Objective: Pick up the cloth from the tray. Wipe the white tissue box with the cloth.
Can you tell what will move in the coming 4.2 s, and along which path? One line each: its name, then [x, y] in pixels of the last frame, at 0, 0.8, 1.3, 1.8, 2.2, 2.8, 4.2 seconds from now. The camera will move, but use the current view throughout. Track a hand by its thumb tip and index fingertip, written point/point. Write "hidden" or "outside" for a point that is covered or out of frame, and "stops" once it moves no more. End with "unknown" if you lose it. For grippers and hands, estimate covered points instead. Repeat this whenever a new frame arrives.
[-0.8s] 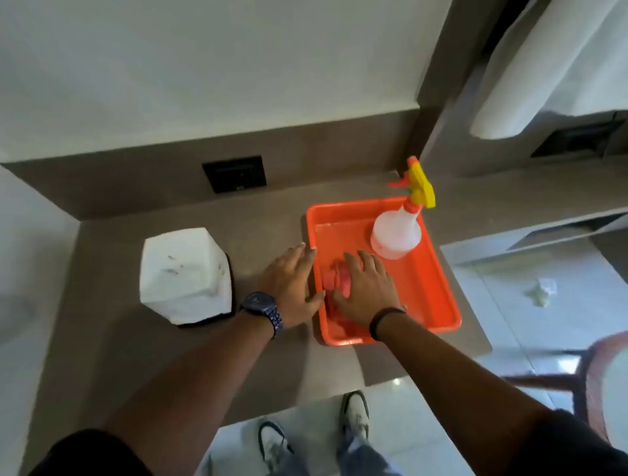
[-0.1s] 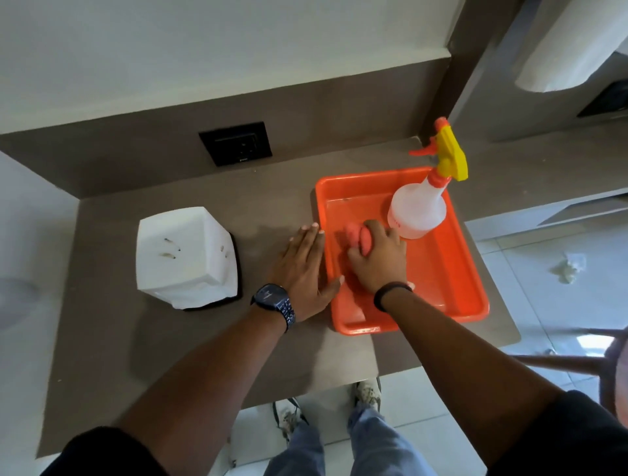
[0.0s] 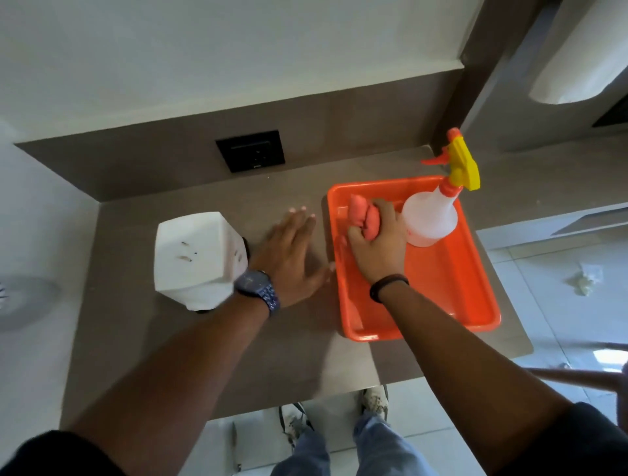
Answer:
pink-orange cloth: [363, 217] [242, 249] [239, 242] [235, 235] [223, 240] [221, 253] [166, 237]
white tissue box: [199, 260] [206, 263] [208, 264] [206, 264] [200, 268] [199, 267] [183, 281]
left hand: [332, 261]/[311, 216] [211, 299]/[211, 209] [213, 300]/[211, 209] [212, 299]/[210, 207] [210, 298]/[212, 209] [210, 301]/[215, 217] [179, 310]/[148, 211]
right hand: [352, 232]/[365, 211] [240, 237]/[237, 251] [237, 232]/[227, 242] [233, 221]/[224, 221] [223, 229]/[219, 222] [217, 245]/[231, 220] [154, 242]/[168, 200]

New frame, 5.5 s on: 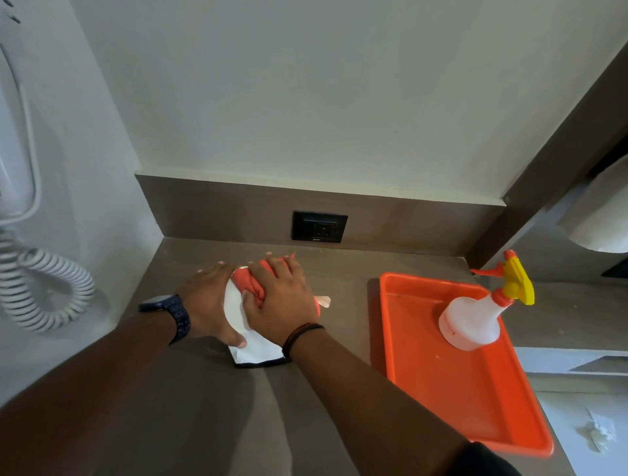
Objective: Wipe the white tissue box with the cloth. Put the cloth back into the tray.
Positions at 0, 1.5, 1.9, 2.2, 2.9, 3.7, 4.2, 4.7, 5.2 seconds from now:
pink-orange cloth: [251, 281] [349, 287] [340, 291] [340, 302] [285, 312] [282, 317] [286, 311] [289, 302] [312, 304]
white tissue box: [251, 326] [279, 297] [264, 308] [260, 317] [258, 321] [258, 318] [257, 318] [256, 319] [265, 324]
left hand: [249, 347]/[248, 276] [284, 313]/[266, 249] [295, 316]/[250, 255] [296, 291]/[262, 287] [263, 357]/[276, 276] [263, 359]/[279, 283] [259, 357]/[274, 279] [260, 358]/[272, 279] [283, 361]/[275, 282]
right hand: [249, 292]/[252, 269] [349, 274]/[340, 282] [335, 279]/[336, 277] [336, 294]/[341, 287] [288, 299]/[290, 288] [288, 309]/[282, 301] [288, 303]/[281, 295] [291, 289]/[281, 286] [324, 270]/[314, 279]

